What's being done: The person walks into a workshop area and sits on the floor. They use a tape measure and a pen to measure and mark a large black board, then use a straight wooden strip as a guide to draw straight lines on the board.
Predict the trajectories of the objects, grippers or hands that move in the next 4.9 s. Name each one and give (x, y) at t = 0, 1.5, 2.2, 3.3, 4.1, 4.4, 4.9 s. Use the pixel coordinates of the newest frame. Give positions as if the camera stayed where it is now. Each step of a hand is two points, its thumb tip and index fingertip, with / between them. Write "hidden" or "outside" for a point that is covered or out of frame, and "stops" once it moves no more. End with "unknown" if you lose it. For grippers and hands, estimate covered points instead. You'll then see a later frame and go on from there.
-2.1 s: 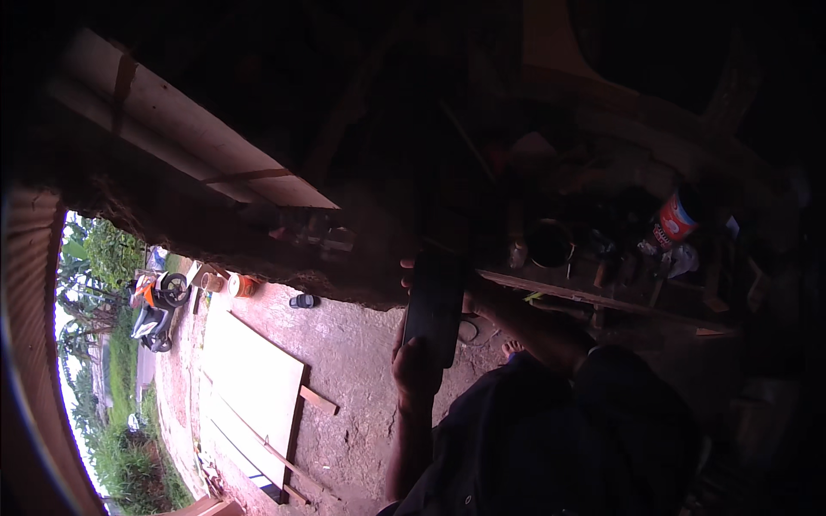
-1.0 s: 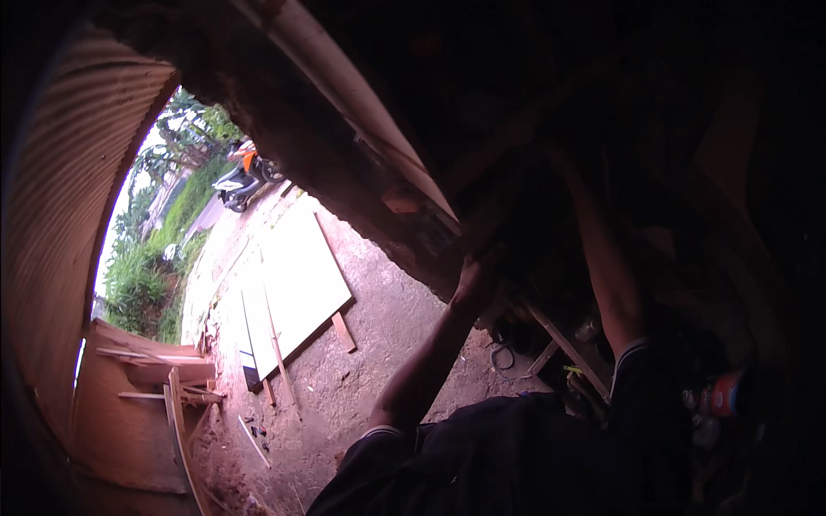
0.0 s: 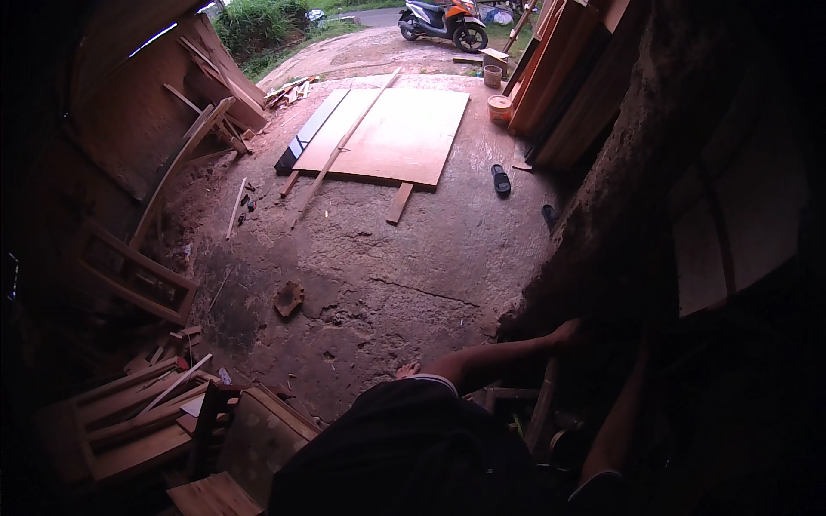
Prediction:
left hand: (597, 337)/(599, 322) (303, 339)/(308, 341) (240, 253)/(249, 259) (180, 146)/(184, 142) (224, 95)/(230, 91) (246, 111)/(252, 113) (273, 125)/(278, 127)
right hand: (630, 366)/(633, 361) (474, 336)/(475, 335) (317, 171)/(321, 173) (253, 161)/(257, 164) (254, 165)/(256, 167) (242, 161)/(245, 164) (247, 186)/(248, 188)

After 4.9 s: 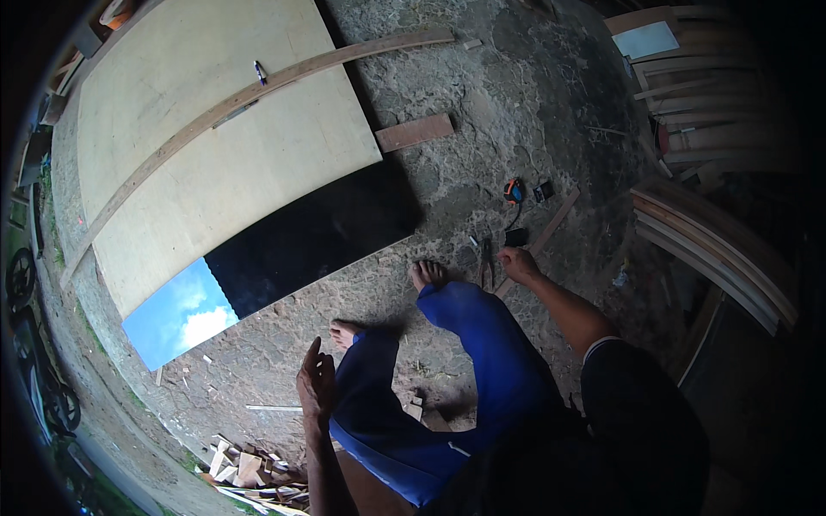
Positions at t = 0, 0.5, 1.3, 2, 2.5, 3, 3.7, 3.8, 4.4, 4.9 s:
purple and white pen: (259, 72) (259, 72) (259, 72) (270, 66) (474, 152) (519, 182) (512, 172) (487, 179) (359, 237) (391, 233)
orange and black tape measure: (514, 191) (514, 191) (514, 191) (514, 191) (514, 191) (518, 187) (499, 182) (478, 195) (367, 244) (402, 237)
left hand: (326, 357)/(317, 340) (327, 249)/(324, 220) (319, 176)/(291, 155) (322, 175)/(295, 154) (308, 175)/(284, 153) (319, 253)/(298, 231) (338, 244)/(313, 227) (347, 241)/(328, 222) (348, 236)/(353, 237) (299, 240)/(303, 238)
right hand: (503, 258)/(500, 255) (537, 197)/(538, 191) (301, 93)/(295, 86) (285, 64)/(278, 59) (467, 159)/(467, 161) (508, 191)/(530, 178) (519, 178)/(496, 166) (501, 182)/(467, 175) (362, 254)/(354, 230) (399, 248)/(390, 227)

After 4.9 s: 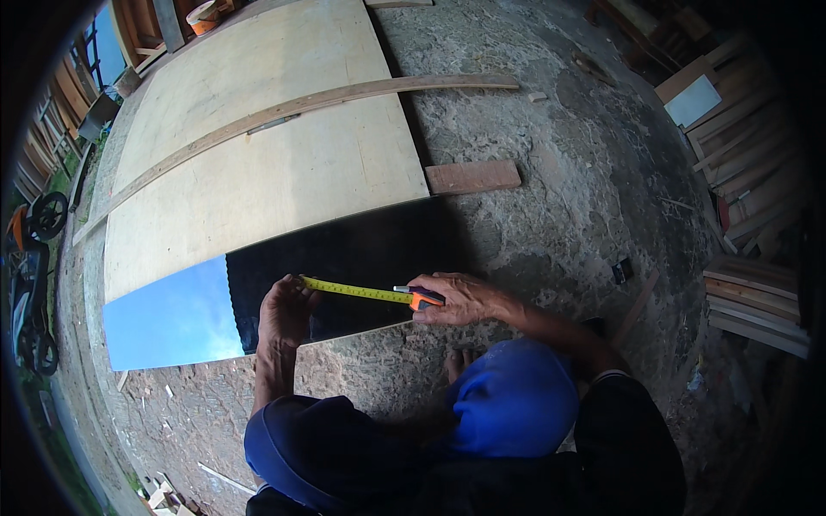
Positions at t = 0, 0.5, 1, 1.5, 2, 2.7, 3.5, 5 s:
purple and white pen: (410, 290) (327, 276) (254, 262) (204, 277) (209, 277) (362, 203) (457, 201) (452, 187)
orange and black tape measure: (426, 299) (511, 308) (256, 273) (204, 288) (210, 286) (372, 207) (469, 204) (468, 193)
glossy black board: (277, 286) (277, 286) (277, 286) (256, 299) (230, 316) (288, 296) stops
left hand: (285, 279)/(291, 279) (165, 320)/(182, 301) (241, 303)/(214, 303) unknown
right hand: (421, 319)/(414, 291) (532, 305)/(519, 282) (274, 271)/(283, 254) (221, 283)/(230, 272) (223, 284)/(233, 270) (374, 223)/(370, 202) (464, 217)/(454, 200) (466, 194)/(460, 185)

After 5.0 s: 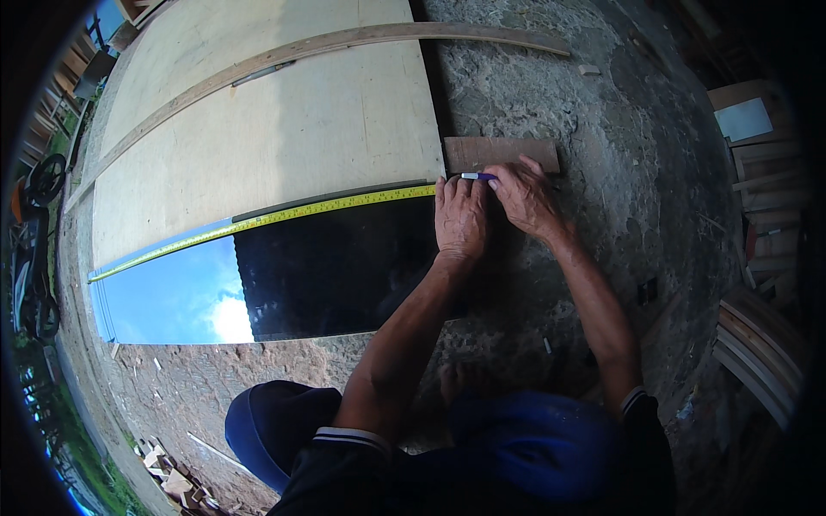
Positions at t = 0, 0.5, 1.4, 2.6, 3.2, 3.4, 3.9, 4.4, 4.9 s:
purple and white pen: (481, 177) (462, 196) (449, 199) (448, 198) (503, 176) (492, 187) (489, 191) (511, 244) (509, 277)
orange and black tape measure: (501, 186) (513, 188) (513, 187) (514, 187) (502, 189) (498, 198) (496, 205) (518, 278) (507, 319)
left hand: (481, 202)/(478, 176) (485, 204)/(475, 180) (482, 202)/(476, 180) (482, 204)/(473, 181) (483, 203)/(480, 174) (480, 200)/(481, 182) (444, 189)/(443, 163) (223, 264)/(220, 258) (189, 288)/(198, 277)
right hand: (496, 182)/(490, 169) (442, 199)/(449, 191) (436, 202)/(438, 196) (435, 202)/(436, 196) (498, 200)/(485, 167) (497, 207)/(480, 173) (488, 203)/(478, 187) (502, 250)/(501, 248) (495, 283)/(497, 280)

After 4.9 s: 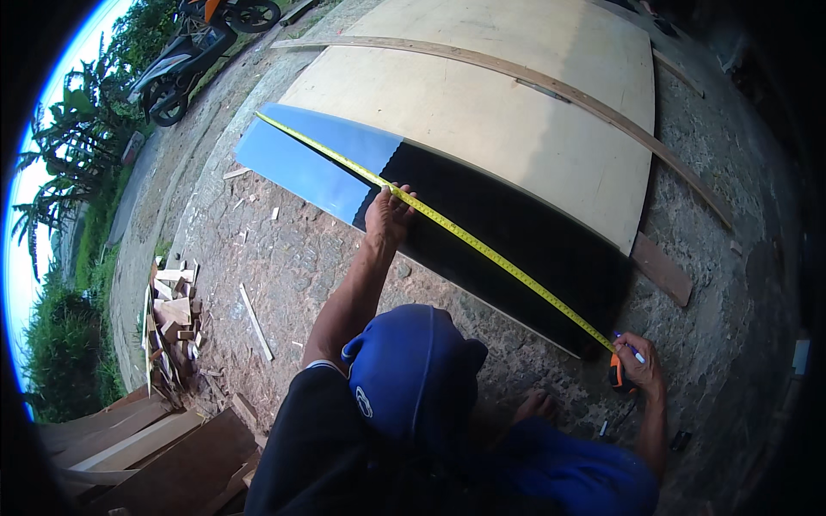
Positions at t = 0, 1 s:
left hand: (384, 185)/(396, 185) (394, 219)/(403, 226)

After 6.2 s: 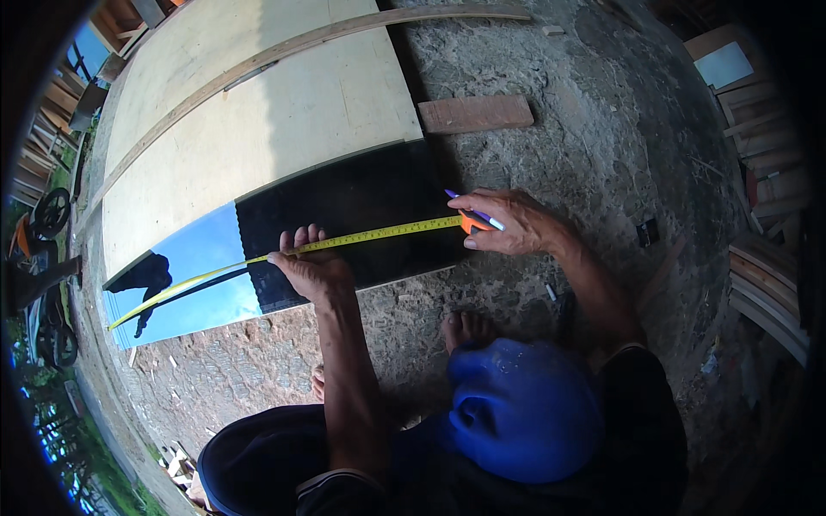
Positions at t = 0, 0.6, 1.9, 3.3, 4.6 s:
purple and white pen: (475, 210) (436, 214) (376, 158) (352, 170) (458, 107)
orange and black tape measure: (476, 223) (438, 227) (540, 202) (540, 202) hidden
left hand: (265, 259)/(288, 233) (223, 245)/(240, 235) (242, 252)/(223, 231) unknown
right hand: (471, 247)/(458, 204) (429, 254)/(421, 206) (384, 195)/(374, 171) (365, 204)/(356, 181) (445, 118)/(451, 97)

